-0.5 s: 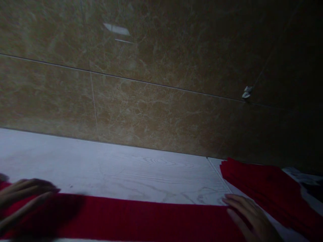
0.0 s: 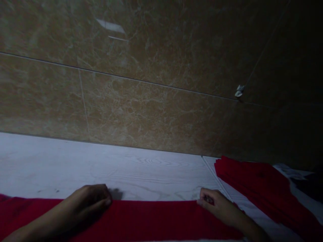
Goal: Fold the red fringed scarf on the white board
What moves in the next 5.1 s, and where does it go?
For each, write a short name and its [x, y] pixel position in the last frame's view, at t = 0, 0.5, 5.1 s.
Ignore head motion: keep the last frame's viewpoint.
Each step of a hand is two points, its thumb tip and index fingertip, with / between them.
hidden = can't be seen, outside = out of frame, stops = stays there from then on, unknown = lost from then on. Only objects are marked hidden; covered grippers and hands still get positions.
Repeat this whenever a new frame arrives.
red fringed scarf: [96, 220] [97, 219] [90, 209]
left hand: [113, 200]/[105, 213] [127, 208]/[138, 194] [41, 192]/[61, 175]
right hand: [197, 200]/[204, 206] [199, 198]/[194, 189] [129, 199]/[127, 181]

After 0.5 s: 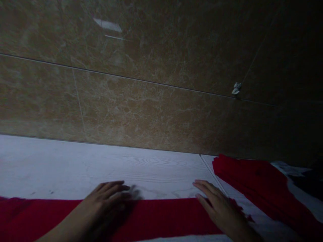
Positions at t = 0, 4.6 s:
red fringed scarf: [91, 220] [84, 211]
left hand: [122, 209]/[134, 195] [33, 195]/[55, 177]
right hand: [196, 197]/[191, 188] [124, 200]/[123, 181]

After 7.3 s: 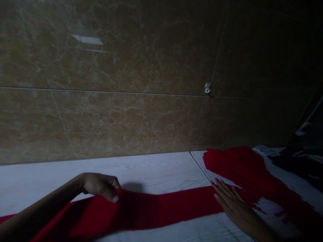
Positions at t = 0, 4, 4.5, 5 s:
red fringed scarf: [96, 214] [80, 226] [77, 222] [74, 223]
left hand: [117, 204]/[109, 207] [37, 206]/[44, 208] [45, 201]/[36, 213] [43, 206]/[13, 223]
right hand: [217, 200]/[209, 186] [166, 184]/[165, 180] [153, 186]/[160, 195] [152, 185]/[161, 194]

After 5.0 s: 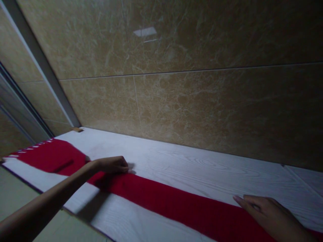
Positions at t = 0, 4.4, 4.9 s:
left hand: [133, 171]/[118, 175] [78, 167]/[72, 179] unknown

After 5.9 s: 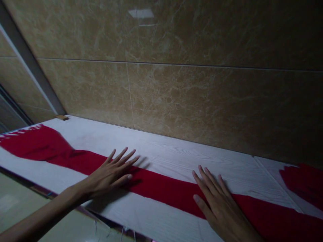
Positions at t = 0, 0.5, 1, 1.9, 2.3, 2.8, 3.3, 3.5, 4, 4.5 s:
left hand: [132, 179]/[140, 159] [139, 192]/[149, 172] [143, 190]/[152, 169] [138, 190]/[142, 188] [136, 190]/[139, 191] [155, 184]/[157, 175] [162, 173]/[153, 175] [157, 169]/[157, 163] [144, 186]/[151, 167] [165, 197]/[161, 189]
right hand: [194, 197]/[191, 176] [184, 203]/[180, 182] [188, 201]/[185, 179] [227, 223]/[221, 213] [234, 226]/[227, 227] [196, 194]/[195, 191] [193, 186]/[196, 187] [209, 186]/[205, 177] [239, 209]/[230, 187] [270, 217]/[258, 196]

